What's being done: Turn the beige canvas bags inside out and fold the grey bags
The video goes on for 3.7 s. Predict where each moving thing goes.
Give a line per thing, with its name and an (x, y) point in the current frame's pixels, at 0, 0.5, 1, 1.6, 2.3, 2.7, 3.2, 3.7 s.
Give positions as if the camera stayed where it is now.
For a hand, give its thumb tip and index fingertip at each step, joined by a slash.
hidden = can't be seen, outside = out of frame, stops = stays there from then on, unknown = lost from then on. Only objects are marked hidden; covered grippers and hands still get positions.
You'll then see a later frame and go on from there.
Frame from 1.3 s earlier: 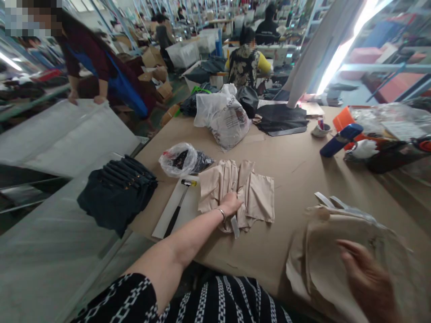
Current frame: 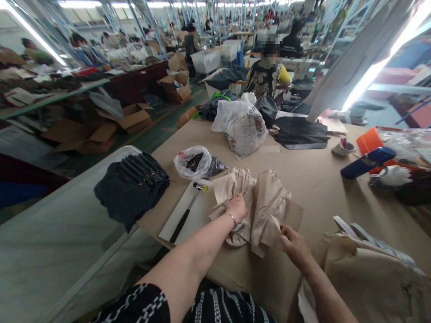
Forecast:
beige canvas bag: (241, 197) (247, 205) (267, 240) (371, 286) outside stops
beige canvas bag: (273, 214) (295, 224) (295, 224) (295, 224) (295, 224) (280, 223) (262, 246) (281, 264)
left hand: (244, 209)/(240, 200) (248, 221)/(250, 220) (254, 230)/(253, 230) (288, 268)/(294, 265) (276, 252)/(273, 240) (268, 219)/(268, 227) unknown
right hand: (282, 238)/(282, 241) (269, 219)/(264, 215) (274, 228)/(266, 224) (320, 254)/(310, 248) (304, 260)/(301, 250) (303, 261)/(300, 256) (283, 221)/(270, 202) (305, 220)/(313, 229)

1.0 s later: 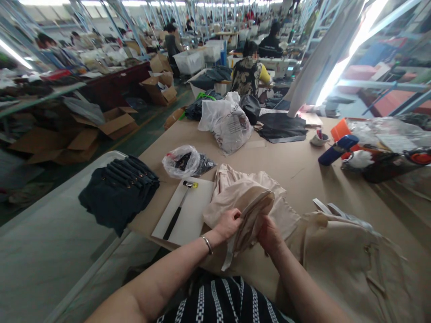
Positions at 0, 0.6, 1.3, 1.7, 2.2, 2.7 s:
beige canvas bag: (248, 220) (315, 234) (385, 281) stops
beige canvas bag: (279, 206) (279, 206) (279, 206) (262, 207) (245, 226) (256, 234)
left hand: (242, 218)/(241, 218) (270, 244)/(275, 241) (264, 236)/(262, 227) (254, 207)/(255, 214) unknown
right hand: (260, 214)/(253, 212) (294, 227)/(288, 225) (286, 238)/(284, 230) (286, 240)/(285, 237) (266, 206)/(254, 191) (282, 201)/(289, 209)

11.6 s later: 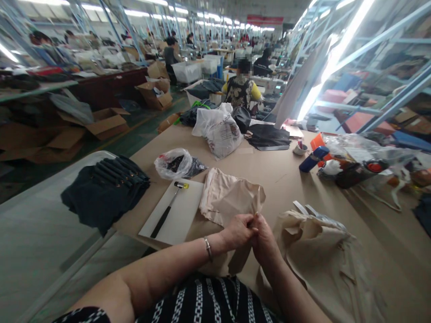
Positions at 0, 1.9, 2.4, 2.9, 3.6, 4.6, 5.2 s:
beige canvas bag: (246, 215) (232, 232) (277, 241) (309, 247) stops
beige canvas bag: (217, 196) (217, 196) (224, 199) (228, 200) (235, 217) (230, 245) (227, 222)
right hand: (257, 214)/(250, 215) (268, 194)/(262, 192) unknown

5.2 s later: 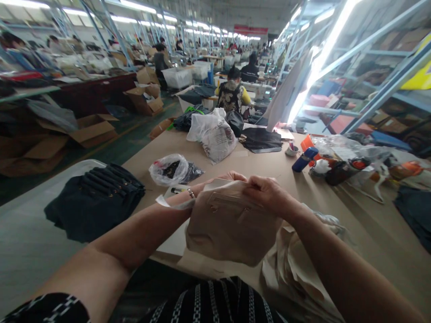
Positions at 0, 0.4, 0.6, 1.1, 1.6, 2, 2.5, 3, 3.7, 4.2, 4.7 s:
beige canvas bag: (232, 224) (248, 221) (262, 228) (257, 223) (283, 271) (388, 303) (372, 281) (338, 267) (332, 259) (347, 263) hidden
stack of beige canvas bags: (306, 271) (306, 271) (306, 271) (306, 271) (306, 271) (306, 271) (306, 271) (378, 279) (358, 254) (350, 264) hidden
right hand: (245, 192)/(249, 195) (273, 205)/(282, 215) (289, 213)/(297, 226) (281, 221)/(289, 234) (330, 245)/(333, 259) (404, 272)/(395, 269) (349, 277)/(348, 266) (353, 270)/(368, 263) (349, 251)/(340, 243) unknown

